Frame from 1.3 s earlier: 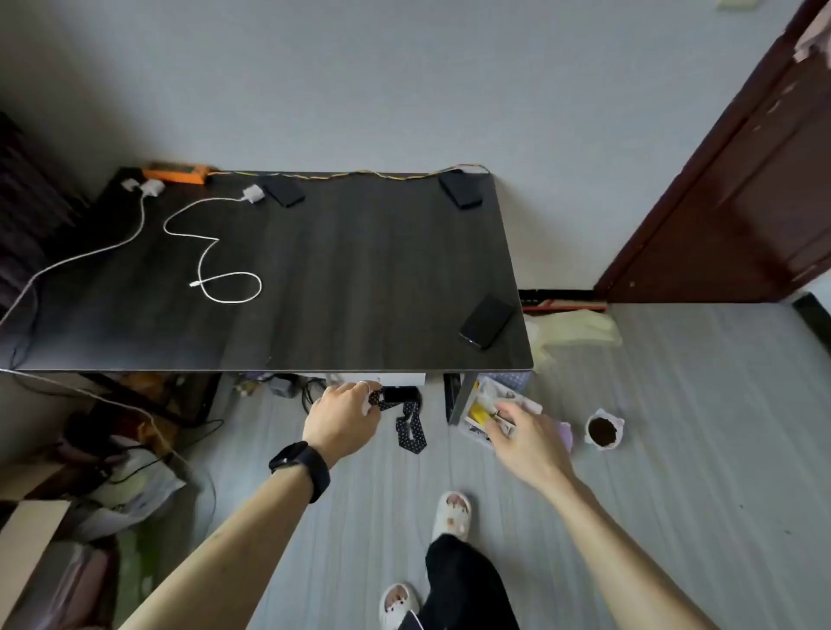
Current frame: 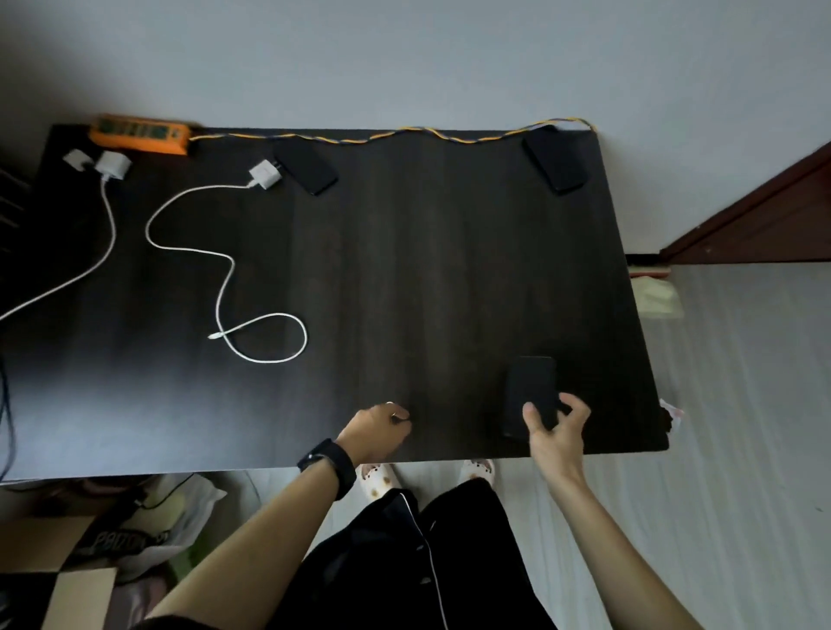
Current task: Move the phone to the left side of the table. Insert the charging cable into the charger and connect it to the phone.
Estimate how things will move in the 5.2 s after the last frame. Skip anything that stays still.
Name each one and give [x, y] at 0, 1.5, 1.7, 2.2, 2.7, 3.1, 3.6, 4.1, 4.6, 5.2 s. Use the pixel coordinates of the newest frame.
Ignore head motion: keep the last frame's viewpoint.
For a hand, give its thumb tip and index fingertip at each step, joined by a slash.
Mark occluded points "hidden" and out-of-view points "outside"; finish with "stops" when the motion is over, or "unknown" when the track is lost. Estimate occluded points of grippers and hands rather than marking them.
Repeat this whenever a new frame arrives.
black smartphone with silver edge: [531, 396] outside outside outside [56, 412] [48, 406] [51, 412] stops
black multi-head charging cable: [6, 416] [6, 416] [6, 416] [6, 416] [6, 416] [6, 416] [6, 416] [6, 416] [17, 395] outside
white charging cable: [58, 288] [58, 288] [58, 288] [130, 390] [201, 387] [204, 367] [259, 365] [180, 240] stops
left hand: [406, 423]/[408, 417] outside outside outside [31, 413]/[28, 407] [51, 437]/[54, 421] [12, 455]/[9, 442] outside outside outside
right hand: [526, 408]/[555, 393] outside outside [119, 426]/[100, 424] [243, 424]/[236, 414] [225, 339]/[220, 326] [231, 408]/[275, 368] [13, 456]/[54, 446] [0, 451]/[15, 446] outside

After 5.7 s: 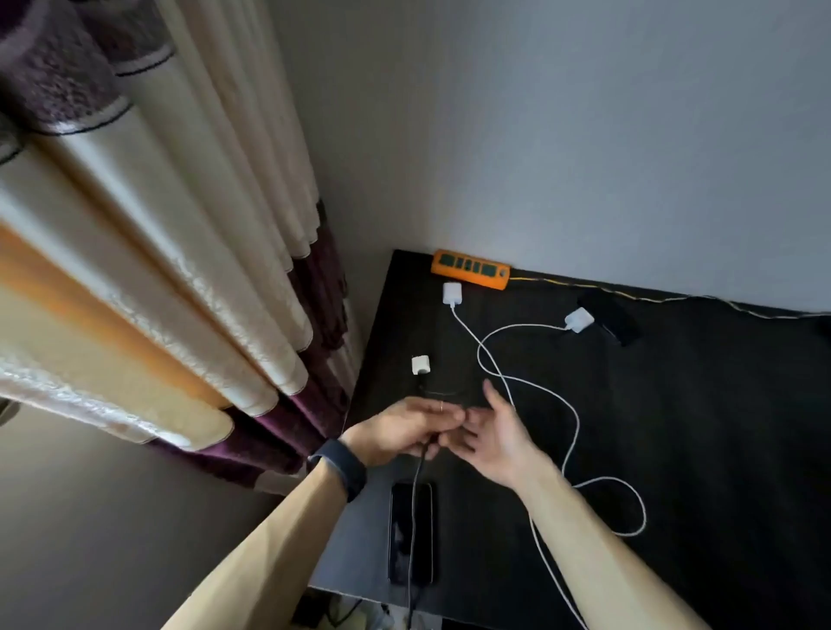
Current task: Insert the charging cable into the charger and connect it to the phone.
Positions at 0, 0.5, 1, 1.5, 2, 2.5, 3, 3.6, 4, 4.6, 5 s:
small white charger cube: [421, 365] [464, 358] [452, 350] [478, 294] [464, 258] [453, 264] [450, 265] [443, 257] stops
black multi-head charging cable: [421, 461] [470, 445] [512, 417] [501, 373] [482, 367] [472, 358] [468, 369] [466, 364] [456, 376] [453, 465] [458, 550]
left hand: [463, 415]/[473, 427] [433, 434]/[434, 441] [458, 330]/[454, 320] [435, 322]/[421, 302] [439, 333]/[424, 306] [440, 330]/[424, 304] [438, 332]/[422, 307] [439, 334]/[423, 308] [438, 334]/[423, 309] [421, 561]/[422, 536] outside
right hand: [478, 383]/[444, 408] [485, 364]/[478, 368] [498, 344]/[487, 353] [485, 275]/[484, 279] [458, 254]/[461, 247] [447, 260]/[455, 253] [447, 264]/[450, 251] [439, 262]/[441, 248] [445, 251]/[461, 227] [438, 585]/[455, 590] [456, 534]/[455, 555]

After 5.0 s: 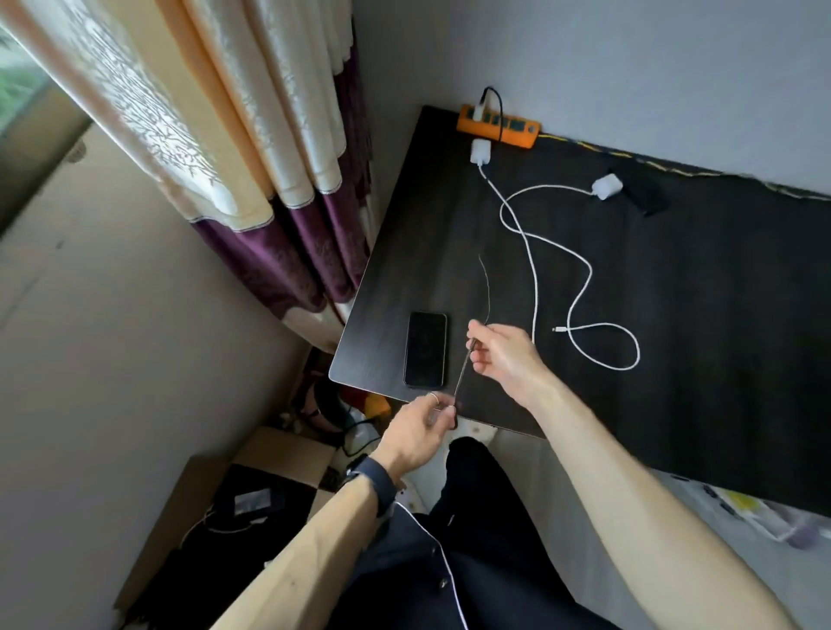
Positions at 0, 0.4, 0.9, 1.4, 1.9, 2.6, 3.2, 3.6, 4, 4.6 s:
black multi-head charging cable: [467, 357] [464, 332] [519, 317] [541, 319] [472, 303] [420, 345] [421, 373] [438, 372] [484, 359] [483, 369]
left hand: [453, 410]/[456, 408] [479, 315]/[485, 329] [552, 260]/[561, 252] [536, 371]/[539, 389] [404, 190]/[415, 183] [402, 341]/[380, 375] [391, 381]/[390, 367] [393, 406]/[389, 421] [480, 394]/[480, 402] [498, 404]/[495, 411]
right hand: [470, 326]/[468, 340] [480, 372]/[460, 368] [496, 386]/[513, 363] [622, 237]/[601, 247] [519, 402]/[516, 444] [439, 353]/[451, 380] [452, 377]/[451, 399] [511, 365]/[507, 384] [505, 344]/[509, 321] [500, 353]/[498, 343]

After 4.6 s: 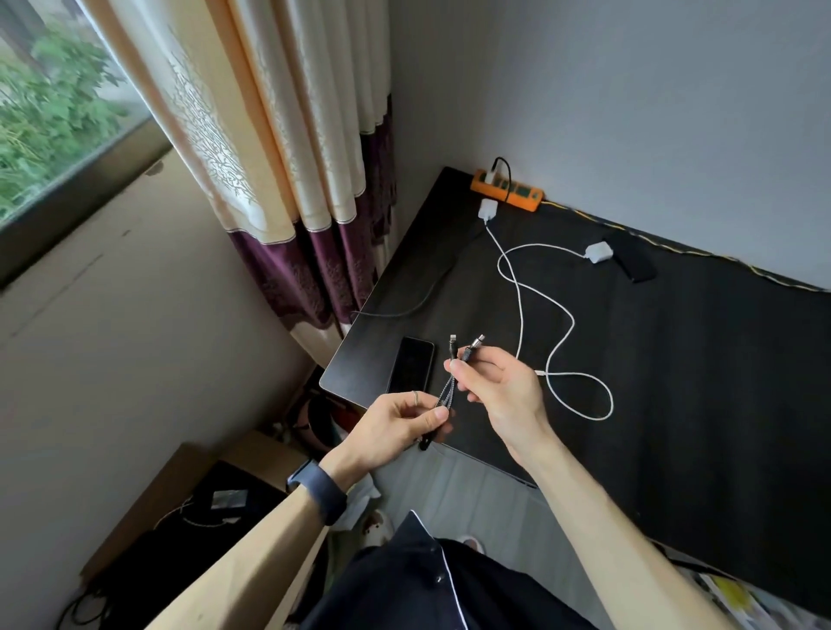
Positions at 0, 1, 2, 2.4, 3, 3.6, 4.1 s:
black smartphone with silver edge: [412, 369] [412, 369] [439, 342] [465, 341] [470, 346] [465, 327] [387, 356]
black multi-head charging cable: [448, 387] [435, 475] [456, 473] [459, 468] [460, 458] [456, 447] [409, 277]
left hand: [448, 409]/[447, 418] [416, 395]/[387, 373] [426, 345]/[448, 326] [452, 353]/[458, 329] [459, 360]/[469, 334] [453, 356]/[439, 291] [370, 361]/[387, 323]
right hand: [453, 364]/[455, 357] [439, 412]/[446, 439] [486, 403]/[474, 411] [495, 402]/[478, 409] [483, 396]/[474, 415] [478, 391]/[476, 418] [430, 441]/[442, 428]

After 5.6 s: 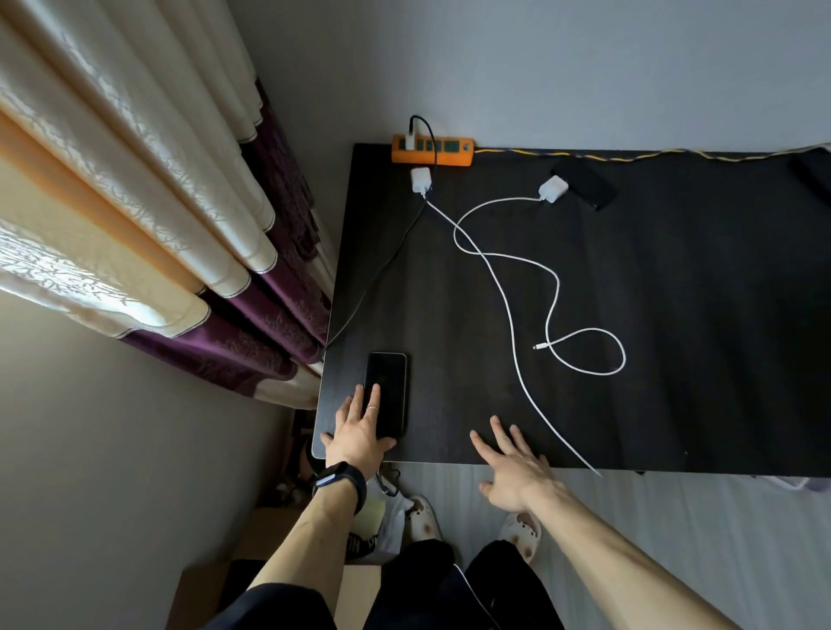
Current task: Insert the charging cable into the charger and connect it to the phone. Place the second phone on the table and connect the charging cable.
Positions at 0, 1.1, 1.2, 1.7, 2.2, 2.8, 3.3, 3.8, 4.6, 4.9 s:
black smartphone: [586, 182] [586, 182] [586, 182] [586, 182] [589, 199] [669, 227] [606, 386] [497, 417] [468, 403] [458, 413]
left hand: [390, 439]/[374, 383] [567, 352]/[555, 330] [589, 335]/[575, 313] [604, 229]/[609, 202] [594, 198]/[624, 182] [702, 206]/[695, 197] [644, 355]/[634, 355] [440, 429]/[416, 406] [400, 429]/[383, 384] [401, 423]/[379, 383]
right hand: [484, 484]/[473, 431] [660, 379]/[649, 365] [694, 349]/[681, 337] [675, 284]/[686, 257] [668, 291]/[680, 268] [703, 269]/[692, 268] [687, 401]/[677, 397] [536, 423]/[531, 417] [445, 371]/[446, 352] [442, 370]/[447, 356]

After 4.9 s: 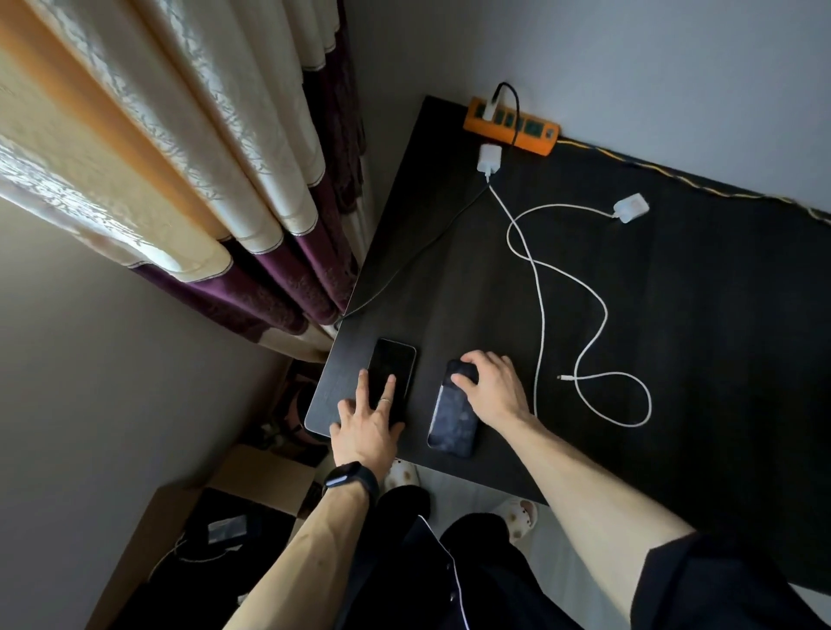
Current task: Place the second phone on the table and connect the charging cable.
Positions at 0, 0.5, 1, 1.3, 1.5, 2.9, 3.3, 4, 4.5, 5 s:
white charger adapter: [490, 158] [490, 158] [490, 158] [490, 158] [490, 158] [527, 113] [517, 117] [512, 113] [517, 105] [517, 105]
white charging cable: [541, 331] [541, 331] [541, 331] [541, 331] [541, 331] [556, 251] [530, 255] [521, 271] [501, 291] [501, 291]
left hand: [401, 419]/[389, 373] [404, 417]/[390, 370] [455, 311]/[451, 278] [497, 269]/[492, 233] [495, 272]/[489, 236] [494, 265]/[489, 228] [493, 263]/[489, 227] [493, 264]/[488, 229] [493, 264]/[488, 229] [481, 324]/[485, 312]
right hand: [457, 377]/[466, 362] [456, 372]/[461, 356] [527, 291]/[533, 278] [528, 206]/[532, 188] [520, 184]/[510, 160] [525, 107]/[533, 94] [521, 108]/[527, 91] [525, 105]/[522, 101] [531, 226]/[539, 203] [513, 443]/[524, 434]

